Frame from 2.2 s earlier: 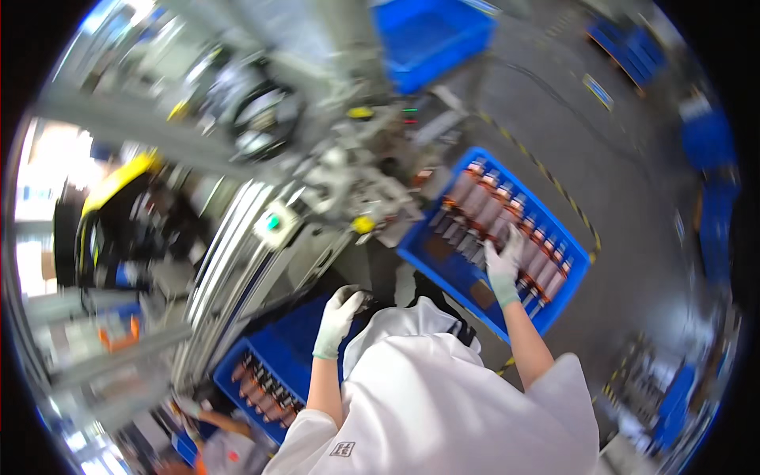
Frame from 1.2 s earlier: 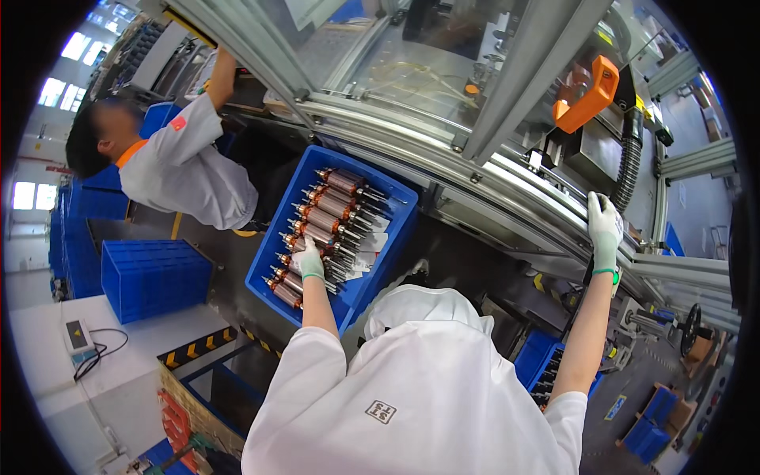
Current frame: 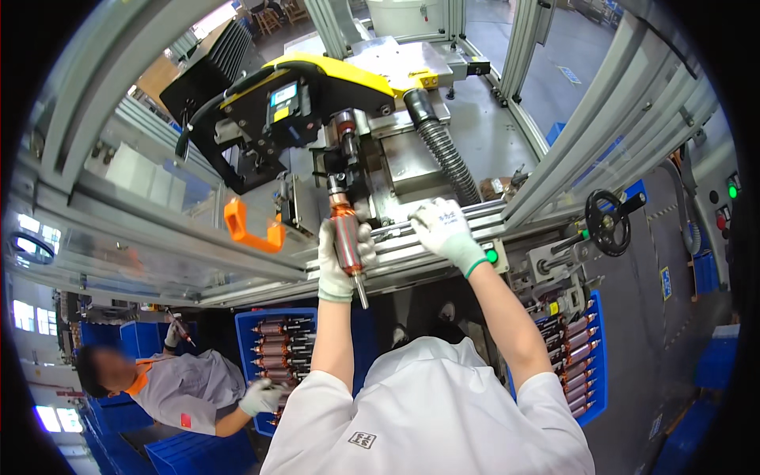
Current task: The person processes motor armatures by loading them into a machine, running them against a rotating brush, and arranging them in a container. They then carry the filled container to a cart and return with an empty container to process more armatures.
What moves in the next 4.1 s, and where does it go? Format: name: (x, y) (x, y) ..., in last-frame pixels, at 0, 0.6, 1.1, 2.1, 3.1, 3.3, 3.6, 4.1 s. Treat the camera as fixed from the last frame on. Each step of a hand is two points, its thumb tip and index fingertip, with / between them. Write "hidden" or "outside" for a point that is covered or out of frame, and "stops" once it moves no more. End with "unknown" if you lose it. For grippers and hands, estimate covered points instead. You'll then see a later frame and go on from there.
copper-wound motor armature: (347, 241) (357, 226) (358, 225) (373, 220) (358, 179) (347, 137) (347, 128) (344, 115)
copper-wound motor armature: (346, 123) (346, 123) (346, 123) hidden (443, 205) (434, 206) stops
left hand: (323, 225)/(361, 218) (336, 212)/(366, 208) (342, 211)/(370, 210) (367, 203)/(392, 203) (345, 161)/(367, 165) (348, 115)/(347, 122) (347, 101)/(343, 105) (355, 111)/(342, 114)
right hand: (417, 225)/(416, 218) (407, 228)/(408, 222) (413, 229)/(414, 221) (403, 129)/(401, 128) (431, 227)/(448, 189) (423, 227)/(440, 187) stops

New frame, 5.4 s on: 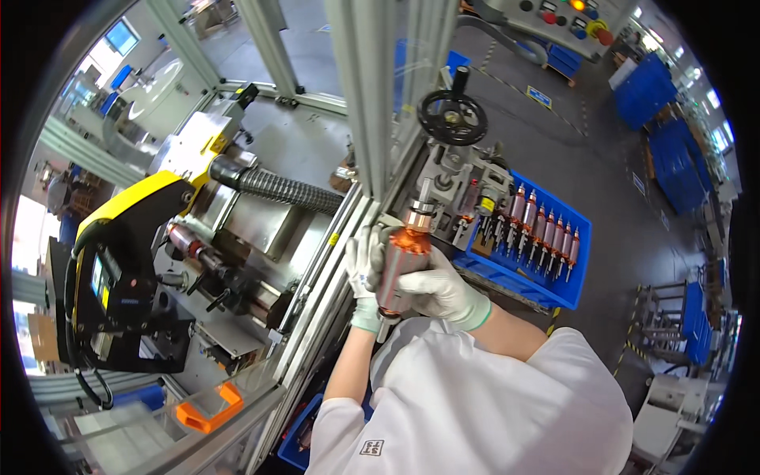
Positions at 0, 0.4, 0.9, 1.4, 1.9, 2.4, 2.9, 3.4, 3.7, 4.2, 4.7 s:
copper-wound motor armature: (403, 267) (539, 234) (550, 235) (475, 213) (467, 203) (466, 203) (466, 203) (466, 203) (466, 203) hidden hidden
copper-wound motor armature: hidden hidden (450, 198) (453, 289) (433, 348) (466, 293) (539, 231) (531, 229) (532, 225) hidden hidden
left hand: (384, 256)/(374, 236) (469, 256)/(464, 243) (458, 213)/(451, 201) (456, 273)/(450, 281) (424, 334)/(430, 336) (467, 279)/(464, 283) (541, 241)/(531, 244) (481, 277)/(487, 293) (474, 277)/(473, 282) (419, 339)/(419, 339) (363, 469)/(378, 474)
right hand: (405, 283)/(385, 238) (544, 232)/(527, 219) (538, 234)/(532, 234) (460, 216)/(459, 210) (456, 202)/(444, 201) (474, 215)/(462, 217) (538, 218)/(533, 220) (530, 236)/(535, 226) (525, 240)/(539, 220) (480, 263)/(470, 249) (312, 233)/(311, 217)

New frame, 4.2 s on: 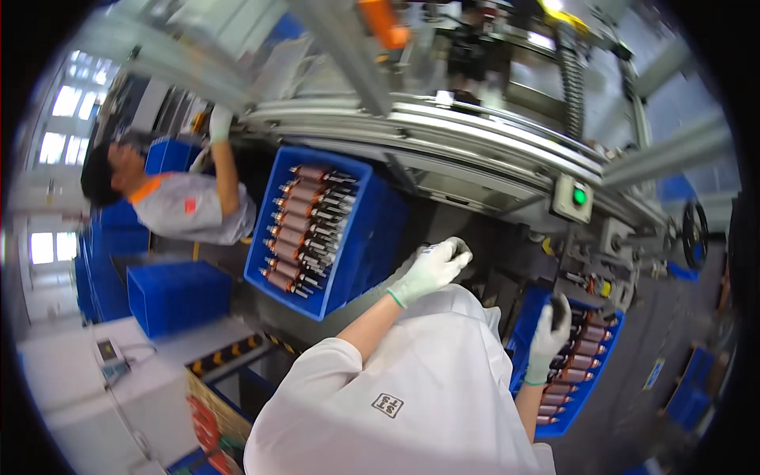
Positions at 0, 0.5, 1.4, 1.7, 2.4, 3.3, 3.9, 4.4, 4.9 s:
copper-wound motor armature: (484, 14) (484, 14) (484, 14) (484, 14) (484, 14) (484, 14) (484, 14) outside (559, 117)
copper-wound motor armature: (285, 268) (280, 265) (305, 237) (419, 166) (477, 68) (476, 74) (462, 79) (459, 82) (481, 60)
left hand: (468, 257)/(465, 257) (283, 241)/(278, 260) (293, 232)/(323, 224) (401, 172)/(440, 176) (437, 68)/(474, 80) (452, 70)/(484, 88) (449, 74)/(484, 88) (455, 75)/(483, 87) (459, 46)/(488, 63)
right hand: (548, 308)/(559, 295) (543, 125)/(551, 123) (535, 128)/(546, 131) (528, 129)/(539, 134) (513, 135)/(530, 136) (518, 136)/(536, 131) (514, 38)/(511, 39) (469, 12)/(479, 18) (535, 132)/(550, 117)

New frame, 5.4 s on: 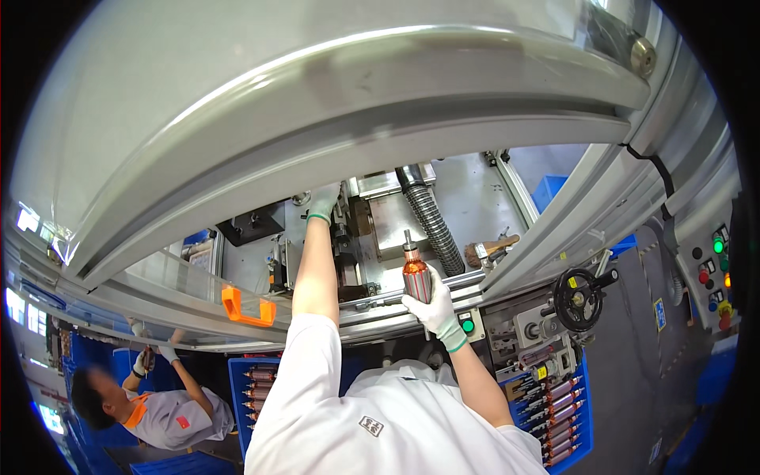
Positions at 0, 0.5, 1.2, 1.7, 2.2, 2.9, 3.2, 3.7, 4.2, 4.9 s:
copper-wound motor armature: (417, 280) (422, 278) (417, 278) (428, 280) (514, 381) (564, 412) (549, 389) (534, 352) (551, 362) (551, 362)
copper-wound motor armature: hidden hidden hidden hidden hidden (519, 336) (507, 370) (396, 419) (463, 409) (554, 427)
left hand: (342, 172)/(332, 173) (353, 178)/(326, 169) (322, 180)/(322, 186) (425, 339)/(413, 306) (462, 341)/(472, 320) (505, 354)/(512, 337) (513, 385)/(507, 374) (409, 419)/(403, 413) (473, 421)/(467, 406) (494, 424)/(492, 409)
right hand: (407, 299)/(416, 267) (412, 296)/(421, 266) (406, 295)/(416, 266) (419, 290)/(426, 265) (485, 386)/(509, 344) (547, 400)/(542, 395) (530, 370)/(529, 368) (513, 342)/(515, 331) (526, 383)/(521, 373) (554, 418)/(556, 425)

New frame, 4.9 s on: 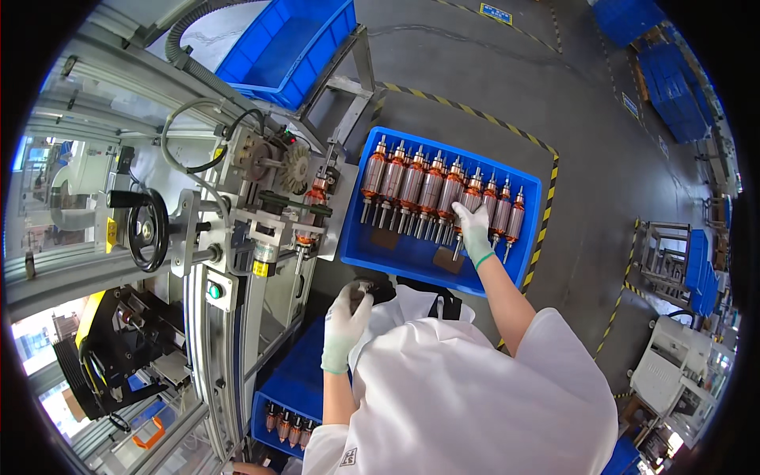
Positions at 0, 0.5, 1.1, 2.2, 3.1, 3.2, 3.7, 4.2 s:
copper-wound motor armature: hidden hidden (323, 464) (329, 450) (181, 419) (167, 399) (169, 383) (169, 383)
left hand: (370, 298)/(358, 284) (342, 297)/(338, 285) (304, 359)/(299, 352) (337, 445)/(332, 439) (188, 391)/(189, 364) (173, 373)/(174, 352) stops
right hand: (453, 204)/(473, 200) (464, 218)/(482, 196) (346, 276)/(341, 272) (187, 276)/(188, 262) (195, 301)/(200, 288) (196, 306)/(199, 292) (197, 316)/(201, 303) (199, 317)/(206, 298)

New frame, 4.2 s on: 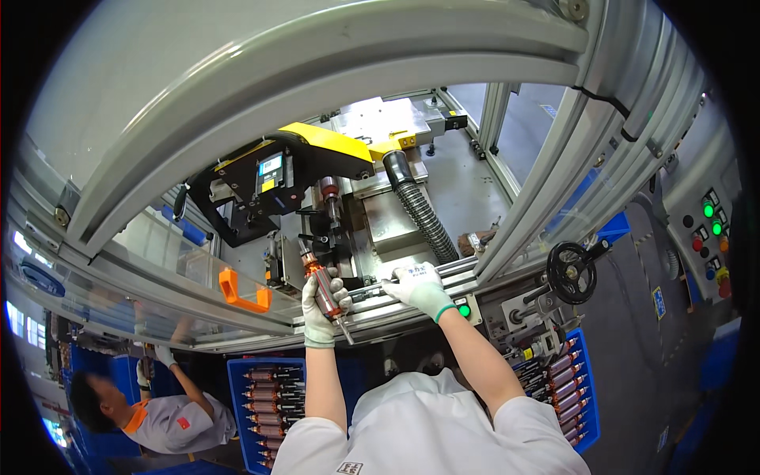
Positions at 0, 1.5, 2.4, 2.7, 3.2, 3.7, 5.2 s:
copper-wound motor armature: (329, 189) (336, 177) (412, 266) (418, 264) (407, 268) (415, 266) (572, 418)
copper-wound motor armature: (323, 292) (333, 290) (325, 181) (331, 180) (315, 182) (326, 182) (326, 182)
left hand: (307, 277)/(330, 270) (333, 272)/(356, 268) (328, 167)/(326, 174) (336, 171)/(330, 175) (318, 174)/(314, 182) (391, 304)/(388, 287) (510, 344)/(517, 327)
right hand: (384, 284)/(397, 279) (329, 180)/(336, 177) (402, 286)/(412, 251) (406, 285)/(417, 251) (400, 286)/(411, 251) (409, 282)/(419, 252) (563, 411)/(560, 406)

